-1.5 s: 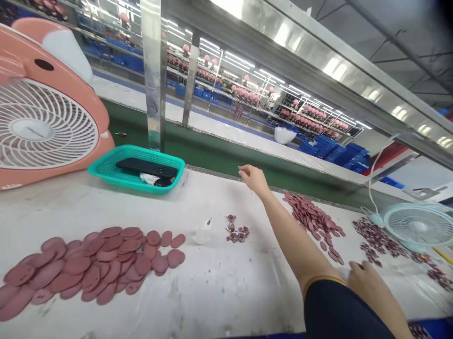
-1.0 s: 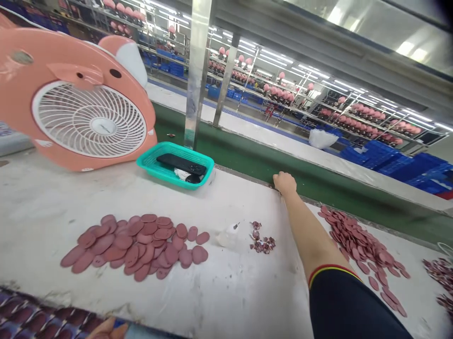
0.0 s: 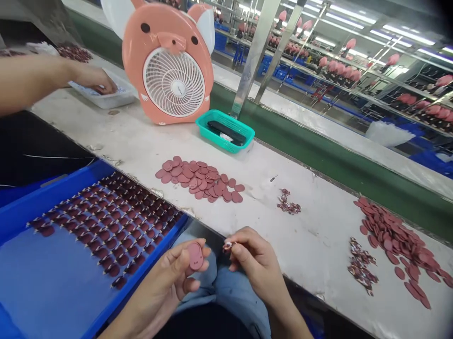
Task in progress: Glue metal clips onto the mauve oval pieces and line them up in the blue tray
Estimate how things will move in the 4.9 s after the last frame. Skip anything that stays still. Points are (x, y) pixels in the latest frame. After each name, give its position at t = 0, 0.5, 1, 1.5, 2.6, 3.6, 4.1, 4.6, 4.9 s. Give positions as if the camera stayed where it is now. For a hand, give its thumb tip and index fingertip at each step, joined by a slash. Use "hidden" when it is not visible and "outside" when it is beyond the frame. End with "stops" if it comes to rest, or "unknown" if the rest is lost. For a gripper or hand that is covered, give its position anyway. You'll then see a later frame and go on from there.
mauve oval piece: (194, 255) (200, 264) (201, 265) (202, 265) (197, 271) (192, 263) (188, 266) (181, 244) (153, 243)
small metal clip: (227, 247) (213, 253) (208, 256) (208, 260) (201, 296) (195, 276) (188, 266) (181, 256) (141, 257)
left hand: (197, 249)/(200, 244) (199, 255)/(206, 264) (199, 250)/(210, 260) (202, 255)/(212, 261) (197, 277)/(206, 267) (193, 258)/(201, 264) (186, 259)/(194, 259) (164, 252)/(183, 245) (155, 252)/(152, 260)
right hand: (233, 246)/(226, 248) (213, 267)/(213, 255) (212, 266)/(210, 257) (212, 268)/(211, 262) (215, 286)/(207, 287) (202, 274)/(198, 272) (194, 281)/(190, 255) (185, 261)/(180, 252) (154, 260)/(148, 251)

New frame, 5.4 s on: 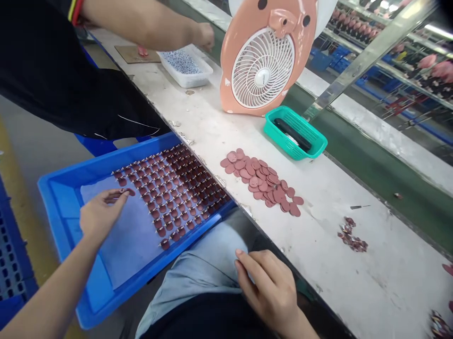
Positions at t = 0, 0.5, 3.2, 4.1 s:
left hand: (132, 191)/(125, 193) (128, 192)/(122, 186) (260, 199)/(278, 182) (282, 253)/(291, 244)
right hand: (241, 263)/(237, 254) (255, 258)/(252, 249) (342, 201)/(337, 201) (308, 281)/(312, 250)

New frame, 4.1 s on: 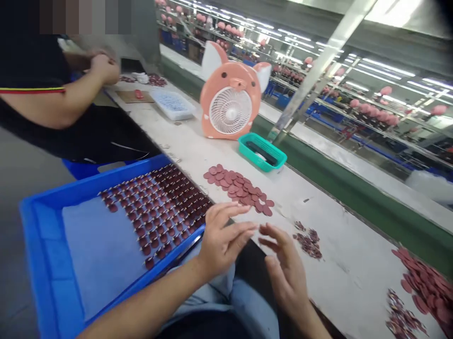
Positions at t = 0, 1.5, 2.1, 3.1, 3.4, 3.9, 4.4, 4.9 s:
left hand: (248, 231)/(256, 224) (202, 166)/(199, 162) (197, 170)/(193, 166) (189, 172)/(185, 167) (185, 174)/(182, 168) (181, 174)/(178, 168) (172, 175)/(169, 170) (71, 189)/(62, 183)
right hand: (271, 254)/(271, 228) (190, 184)/(189, 183) (192, 184)/(188, 182) (190, 181)/(185, 180) stops

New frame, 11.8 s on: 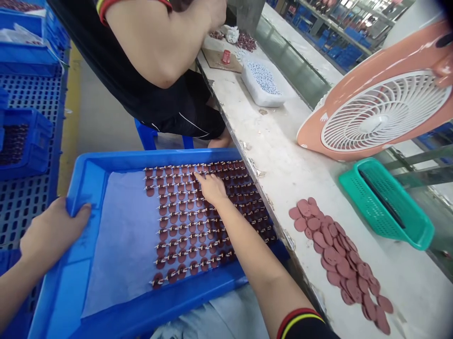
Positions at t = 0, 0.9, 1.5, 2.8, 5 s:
large blue tray: hidden (165, 237) (165, 239) (165, 240) (284, 313)
right hand: (198, 187)/(199, 179) (194, 187)/(195, 178) (173, 191)/(173, 181) (158, 196)/(158, 185) outside

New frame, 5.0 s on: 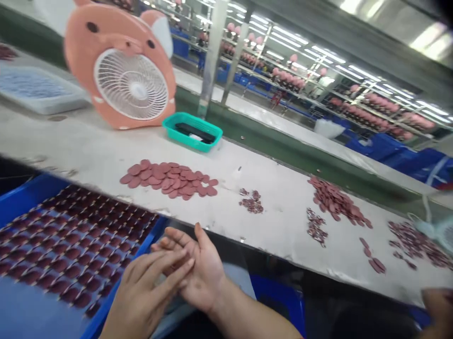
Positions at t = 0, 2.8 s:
left hand: (167, 273)/(184, 262) (187, 217)/(184, 204)
right hand: (199, 223)/(172, 231) (229, 194)/(225, 202)

